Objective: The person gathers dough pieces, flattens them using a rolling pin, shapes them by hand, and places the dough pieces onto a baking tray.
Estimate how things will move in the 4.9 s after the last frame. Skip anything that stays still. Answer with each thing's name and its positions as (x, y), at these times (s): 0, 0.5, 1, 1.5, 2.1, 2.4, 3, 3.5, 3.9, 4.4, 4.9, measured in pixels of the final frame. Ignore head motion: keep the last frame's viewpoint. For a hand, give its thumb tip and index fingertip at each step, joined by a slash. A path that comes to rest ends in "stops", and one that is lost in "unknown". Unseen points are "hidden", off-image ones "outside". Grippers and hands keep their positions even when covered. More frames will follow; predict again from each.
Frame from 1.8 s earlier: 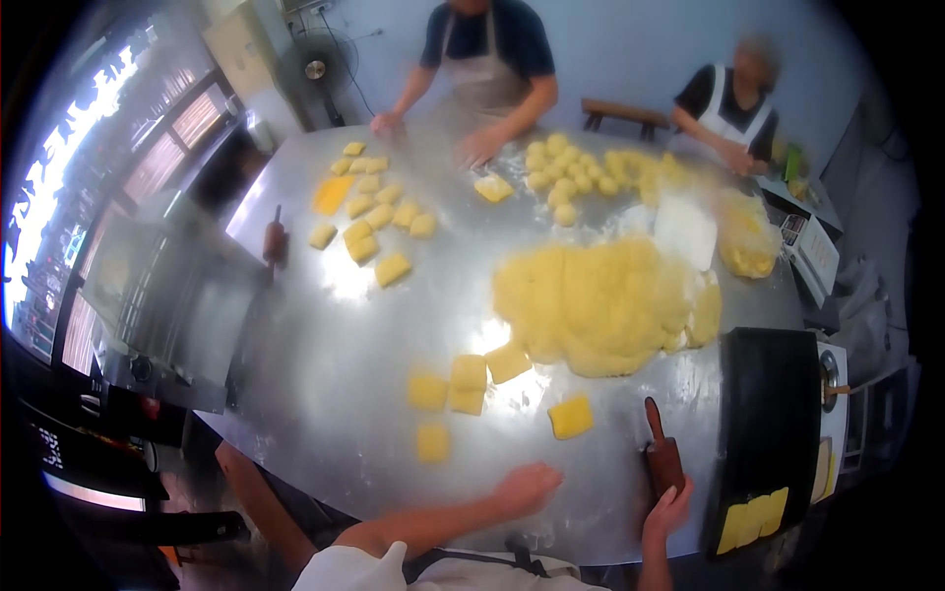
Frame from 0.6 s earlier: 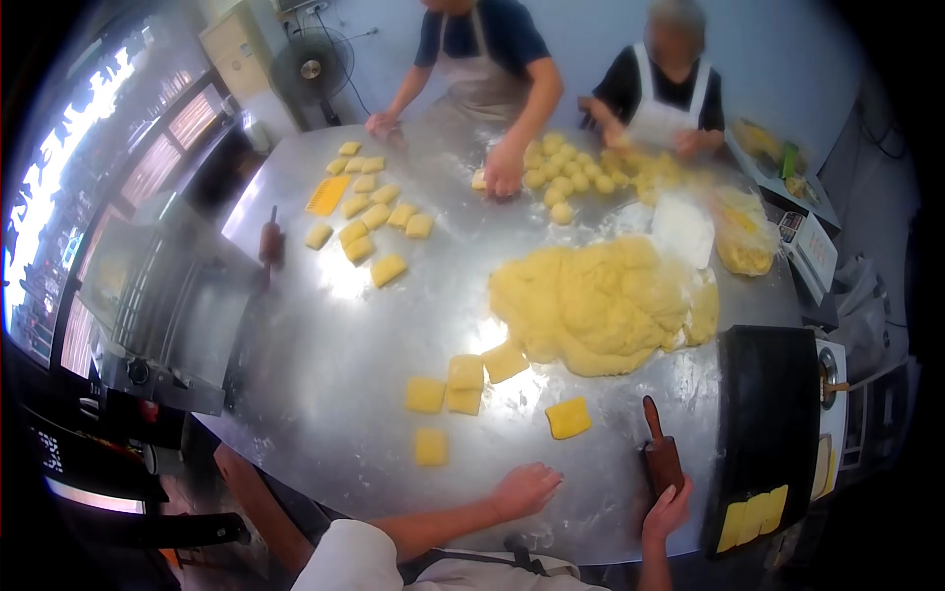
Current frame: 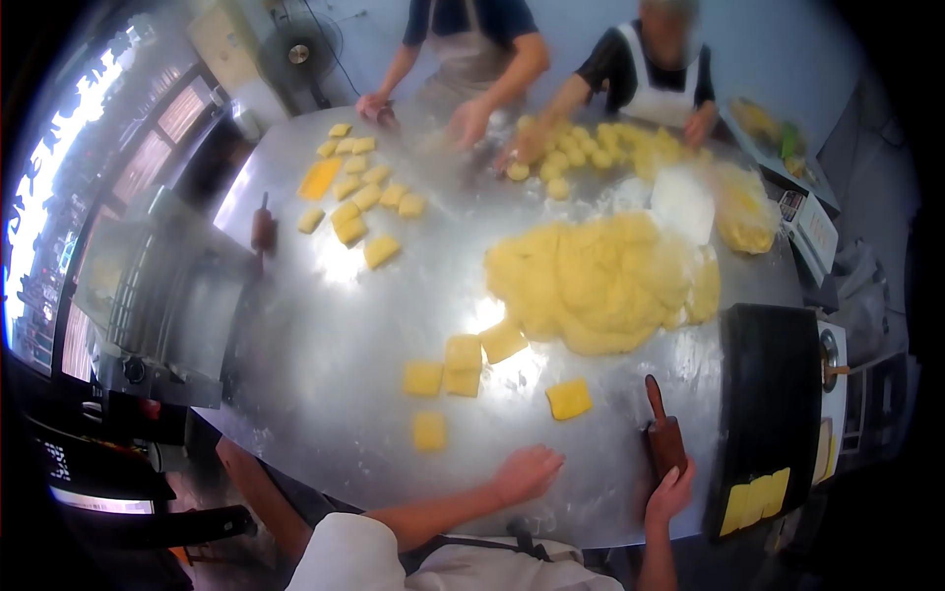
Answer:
wooden rolling pin: (666, 445) (667, 445) (668, 445) (667, 446) (667, 448) (669, 448) (666, 441) (656, 449) (655, 451) (641, 459) (613, 490)
square yellow dough piece: (481, 159) (481, 159) (385, 319) (383, 326) (590, 462) (624, 492) (613, 492) (599, 487) (616, 487) (606, 489) (606, 489)
left hand: (556, 471)/(558, 463) (554, 471)/(558, 461) (382, 312)/(362, 290) (372, 317)/(358, 315) (577, 473)/(579, 458) (598, 498)/(606, 480) (594, 489)/(581, 482) (601, 517)/(601, 517) (634, 493)/(619, 460) (578, 502)/(569, 481) (556, 494)/(547, 505)
right hand: (676, 468)/(687, 457) (677, 467)/(688, 455) (677, 468)/(688, 455) (675, 467)/(687, 455) (673, 470)/(687, 458) (677, 466)/(688, 455) (678, 458)/(685, 446) (654, 472)/(678, 445) (654, 472)/(679, 446) (649, 479)/(662, 447) (627, 493)/(625, 453)

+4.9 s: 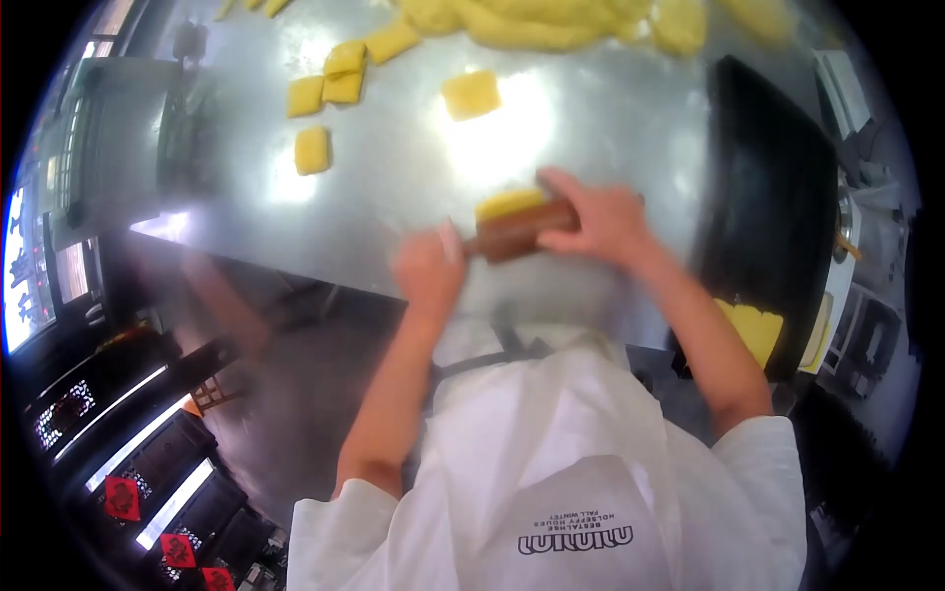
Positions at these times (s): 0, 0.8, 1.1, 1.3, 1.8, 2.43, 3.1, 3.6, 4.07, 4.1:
wooden rolling pin: (529, 230) (657, 193) (628, 228) (630, 227) (533, 263) (545, 236) (557, 193) (575, 222) (655, 212) (656, 211)
square yellow dough piece: (511, 211) (533, 235) (539, 245) (547, 248) (557, 237) stops
left hand: (447, 223)/(442, 243) (519, 238)/(503, 211) (540, 252)/(516, 194) (556, 272)/(547, 206) (468, 221)/(456, 229) (497, 189)/(475, 200) (512, 152)/(480, 176) (501, 145)/(493, 146) (546, 211)/(546, 188) (549, 210)/(551, 188)
right hand: (546, 235)/(546, 176) (647, 223)/(677, 208) (612, 257)/(657, 241) (611, 258)/(657, 244) (552, 281)/(578, 242) (562, 243)/(590, 217) (583, 192)/(604, 198) (592, 229)/(615, 219) (664, 234)/(675, 235) (665, 233)/(675, 235)

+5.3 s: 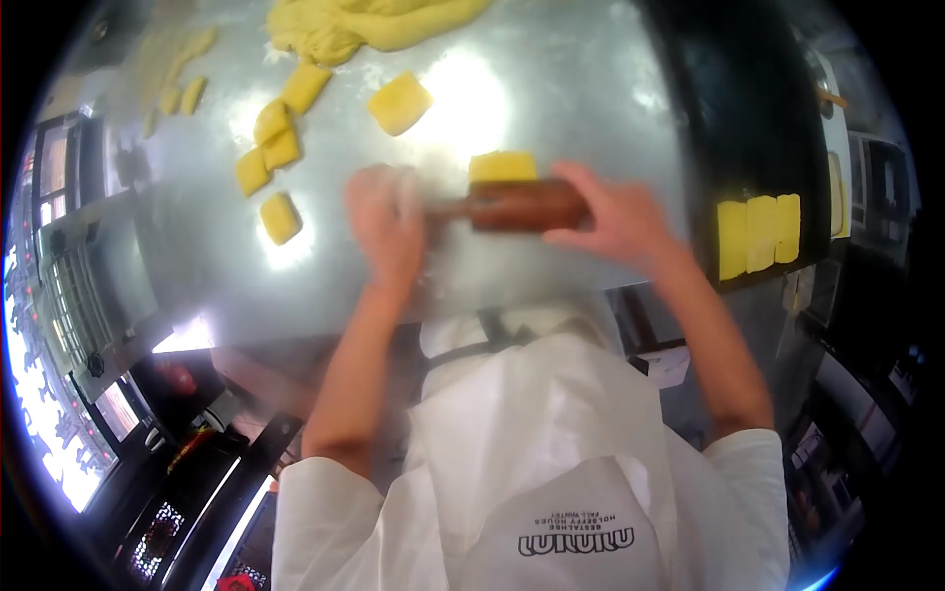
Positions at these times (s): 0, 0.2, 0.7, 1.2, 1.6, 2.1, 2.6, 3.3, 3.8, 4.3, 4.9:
wooden rolling pin: (526, 205) (505, 171) (518, 227) (518, 235) (603, 124) (612, 122) (610, 126) (491, 218) (491, 189) (582, 150) (621, 139)
square yellow dough piece: (503, 174) (503, 174) (503, 174) (503, 174) (508, 199) (522, 200) (503, 216) (490, 215) (490, 215) (490, 215) (513, 173)
left hand: (414, 178)/(409, 171) (435, 160)/(423, 177) (449, 223)/(440, 238) (446, 211)/(436, 233) (488, 147)/(475, 120) (504, 186)/(485, 172) (545, 257)/(535, 199) (425, 163)/(407, 173) (424, 149)/(405, 175) (454, 143)/(446, 130) (499, 159)/(488, 142)
right hand: (554, 224)/(566, 170) (526, 148)/(544, 130) (529, 235)/(551, 189) (530, 249)/(550, 191) (639, 137)/(639, 134) (651, 138)/(647, 139) (623, 153)/(644, 139) (509, 236)/(536, 188) (502, 198)/(538, 149) (618, 158)/(625, 151) (658, 153)/(645, 154)

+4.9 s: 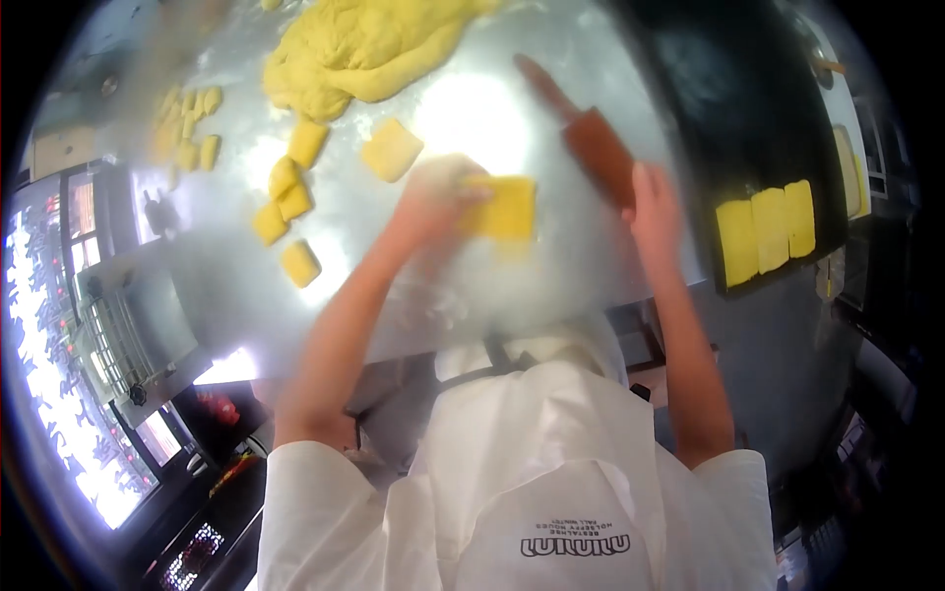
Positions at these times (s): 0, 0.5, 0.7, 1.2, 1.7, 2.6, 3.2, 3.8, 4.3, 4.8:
wooden rolling pin: (601, 158) (634, 140) (606, 147) (587, 157) (574, 192) (565, 161) (472, 178) (481, 212) (506, 258) (560, 121)
square yellow dough piece: (498, 208) (496, 132) (486, 217) (483, 229) (475, 229) (478, 230) (454, 222) (454, 222) (454, 222) (474, 220)
left hand: (483, 196)/(472, 181) (479, 140)/(468, 136) (473, 225)/(453, 216) (487, 203)/(476, 175) (433, 206)/(407, 175) (493, 220)/(449, 178) (402, 172)/(398, 198) (408, 212)/(406, 234) (429, 259)/(429, 278) (518, 250)/(464, 195)
right hand: (638, 166)/(630, 168) (655, 161)/(643, 167) (612, 179)/(632, 151) (581, 191)/(615, 157) (561, 228)/(585, 199) (564, 200)/(600, 153) (483, 134)/(496, 122) (491, 203)/(500, 155) (509, 275)/(512, 207) (582, 133)/(600, 124)

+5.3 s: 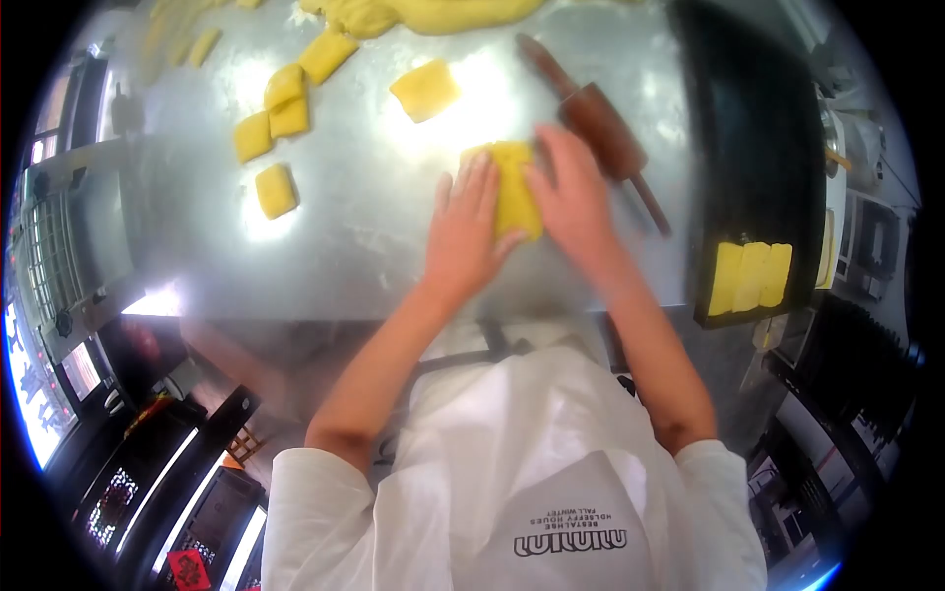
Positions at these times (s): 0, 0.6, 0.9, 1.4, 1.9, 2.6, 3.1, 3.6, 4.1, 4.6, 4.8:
wooden rolling pin: (602, 131) (602, 131) (602, 131) (602, 131) (602, 131) (602, 131) (609, 130) (617, 136) stops
square yellow dough piece: (506, 191) (500, 197) (498, 196) (500, 192) (523, 186) (515, 198) (514, 206) (528, 190) (523, 193) (512, 180) (521, 192)
left hand: (523, 229)/(494, 164) (495, 219)/(483, 166) (490, 217)/(482, 173) (535, 238)/(515, 168) (555, 221)/(520, 140) (502, 154)/(495, 125) (519, 177)/(503, 158) (524, 258)/(543, 217) (535, 255)/(548, 171) (571, 246)/(563, 172) (511, 208)/(485, 142)
right hand: (532, 169)/(541, 128) (508, 152)/(499, 139) (497, 140)/(494, 138) (551, 135)/(543, 126) (593, 186)/(585, 173) (651, 202)/(649, 187) (652, 181)/(661, 158) (638, 190)/(655, 157) (636, 189)/(656, 162) (631, 189)/(652, 160) (651, 209)/(680, 177)

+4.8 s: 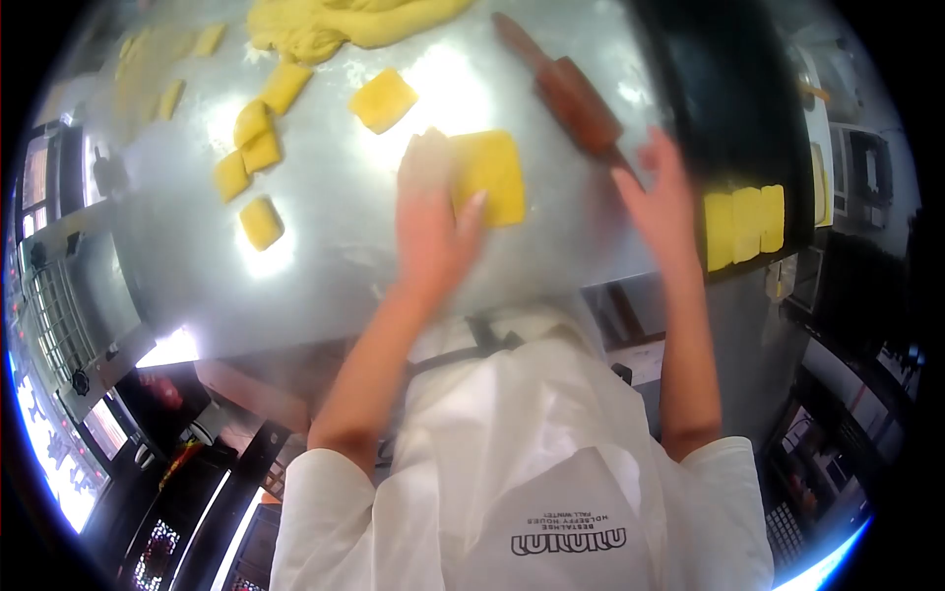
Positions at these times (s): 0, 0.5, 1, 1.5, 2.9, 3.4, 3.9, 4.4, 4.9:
wooden rolling pin: (577, 106) (577, 106) (577, 106) (577, 106) (496, 192) (513, 170) (610, 121) (594, 124) (471, 178)
square yellow dough piece: (487, 179) (488, 176) (487, 179) (486, 175) (486, 172) (486, 172) (497, 184) (428, 195) (405, 206)
left hand: (479, 196)/(439, 136) (514, 251)/(494, 181) (513, 251)/(494, 182) (531, 225)/(510, 152) (423, 182)/(413, 210) (416, 137)/(413, 138) (495, 161)/(486, 135) (398, 190)/(395, 186) (298, 220)/(296, 205)
right hand: (624, 170)/(647, 132) (543, 170)/(549, 136) (545, 203)/(559, 165) (598, 156)/(639, 127) (507, 211)/(528, 144) (536, 156)/(559, 128) (631, 144)/(642, 137) (608, 149)/(629, 128) (494, 214)/(500, 145)

